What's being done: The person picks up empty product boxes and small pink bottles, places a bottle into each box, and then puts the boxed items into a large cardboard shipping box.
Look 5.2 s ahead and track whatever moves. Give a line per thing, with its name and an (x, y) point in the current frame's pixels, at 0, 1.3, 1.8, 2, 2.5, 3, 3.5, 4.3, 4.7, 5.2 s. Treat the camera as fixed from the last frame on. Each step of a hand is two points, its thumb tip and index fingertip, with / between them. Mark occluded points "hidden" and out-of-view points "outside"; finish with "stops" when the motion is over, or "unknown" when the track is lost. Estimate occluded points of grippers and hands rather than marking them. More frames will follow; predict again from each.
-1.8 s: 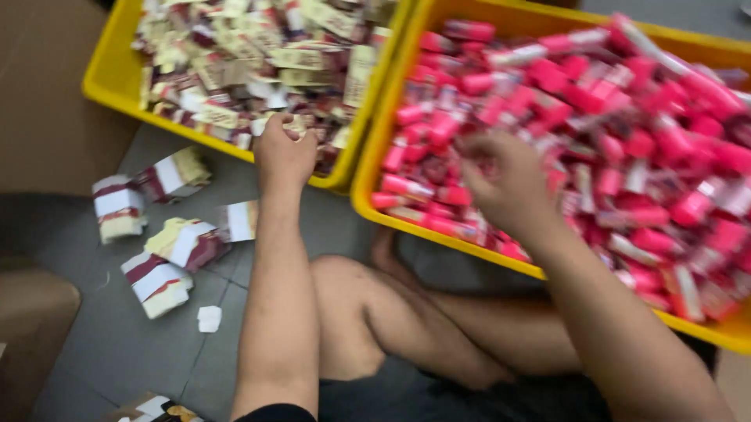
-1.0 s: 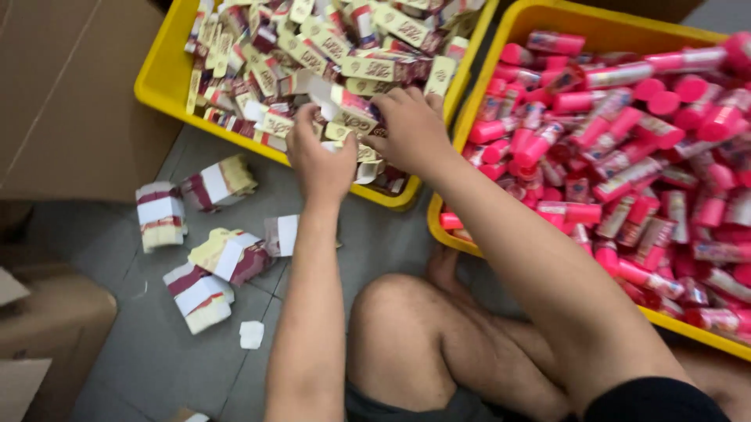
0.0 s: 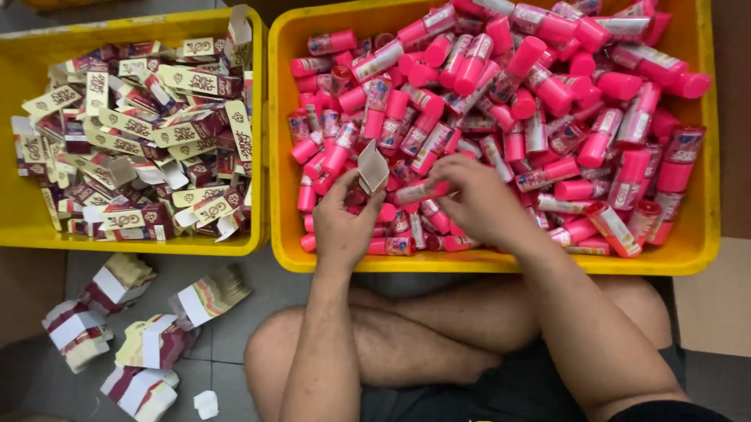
cream and maroon product box: (373, 170) (401, 191) (415, 198) (421, 206) (442, 211) (427, 216) (428, 213) (572, 260) outside (648, 151)
small pink bottle: (420, 191) (477, 196) (468, 206) (448, 209) hidden hidden hidden hidden hidden hidden
left hand: (383, 199)/(365, 173) (400, 217)/(387, 184) (403, 224)/(401, 192) (409, 229)/(410, 196) (423, 232)/(425, 198) (438, 237)/(427, 200) (432, 241)/(420, 203) (559, 287)/(554, 235) outside (702, 251)/(714, 189)
right hand: (441, 200)/(433, 186) (480, 225)/(474, 176) (474, 209)/(471, 207) (474, 207)/(454, 215) (448, 212)/(433, 195) (432, 223)/(421, 206) (429, 242)/(419, 206) (580, 290)/(589, 254) outside (666, 157)/(635, 144)

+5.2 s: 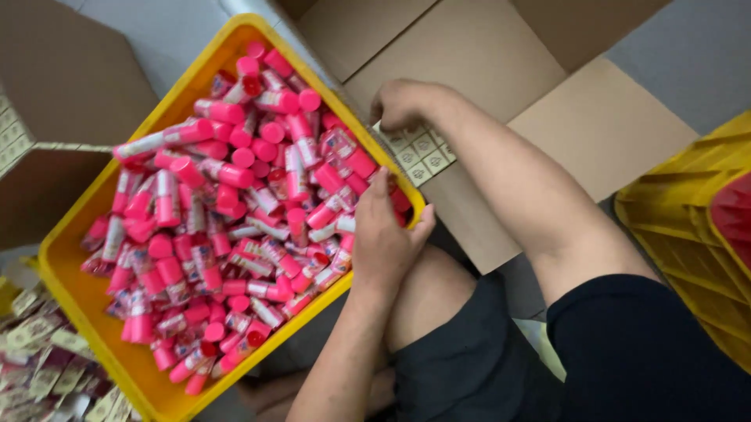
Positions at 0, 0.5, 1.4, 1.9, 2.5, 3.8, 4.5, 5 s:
cream and maroon product box: hidden hidden outside (94, 354) (153, 311) (222, 309) (225, 319) (211, 321)
left hand: (427, 208)/(381, 168) (369, 221)/(333, 188) outside (118, 374)/(95, 351) (184, 319)/(154, 308) (230, 328)/(205, 303) (235, 338)/(209, 302) (242, 327)/(222, 298)
right hand: (397, 128)/(378, 128) (385, 151)/(381, 144) (97, 408)/(93, 392) (145, 348)/(113, 305) (232, 320)/(218, 307) (230, 293)/(216, 282) (236, 319)/(221, 304) (199, 366)/(179, 332)

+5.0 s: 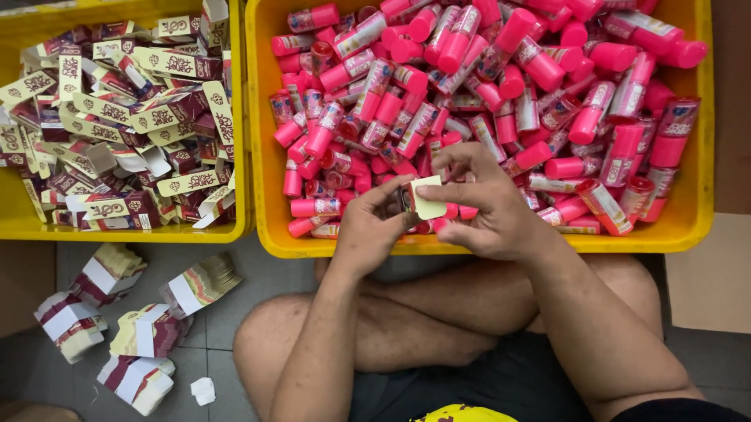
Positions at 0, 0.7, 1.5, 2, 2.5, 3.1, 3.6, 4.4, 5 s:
cream and maroon product box: (424, 198) (436, 191) outside (676, 111) hidden hidden hidden hidden hidden
cream and maroon product box: hidden hidden hidden hidden hidden hidden (131, 174) (360, 167) (413, 137)
cream and maroon product box: hidden hidden hidden hidden hidden hidden (141, 191) (354, 195) (392, 162)
left hand: (420, 221)/(410, 180) (443, 220)/(420, 179) outside outside (501, 227)/(486, 172) (163, 182)/(153, 179) (157, 192)/(125, 171) (345, 211)/(341, 167) (429, 160)/(407, 133)
right hand: (434, 239)/(420, 191) (445, 216)/(434, 195) outside (699, 128)/(674, 106) outside (215, 188)/(206, 178) (123, 172)/(126, 156) (395, 153)/(384, 152) (477, 165)/(499, 140)

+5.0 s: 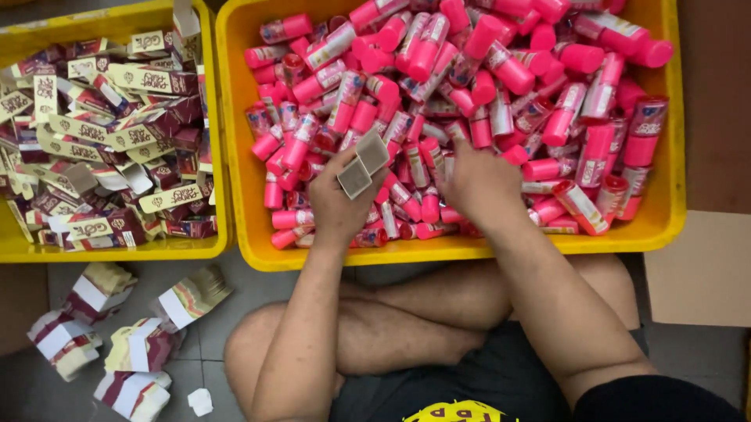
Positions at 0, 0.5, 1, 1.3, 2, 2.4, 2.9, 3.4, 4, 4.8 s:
cream and maroon product box: (372, 154) (395, 162) (398, 160) (396, 156) (400, 158) (403, 154) (403, 170) (400, 187) (406, 195) (392, 199)
cream and maroon product box: (353, 179) (372, 181) (376, 177) (373, 178) (378, 182) (377, 188) (377, 206) (347, 186) (355, 192) (365, 188)
small pink bottle: (460, 141) (448, 159) (400, 159) (396, 157) hidden hidden hidden hidden hidden hidden
small pink bottle: hidden hidden (425, 160) (430, 152) (427, 164) (398, 179) (387, 208) (349, 190) (356, 192) (366, 187)
left hand: (390, 175)/(366, 150) (401, 187)/(380, 159) (399, 185)/(380, 155) (400, 184)/(377, 155) (405, 193)/(385, 161) (407, 198)/(390, 161) (407, 219)/(387, 172) (391, 202)/(384, 174) (408, 230)/(390, 178) (403, 220)/(384, 188)
right hand: (441, 176)/(462, 149) (447, 180)/(456, 140) (439, 158)/(443, 114) (437, 168)/(423, 140) (448, 168)/(473, 142) (397, 196)/(425, 178) (381, 230)/(397, 209) (405, 182)/(395, 169) (400, 198)/(392, 179) (398, 219)/(387, 208)

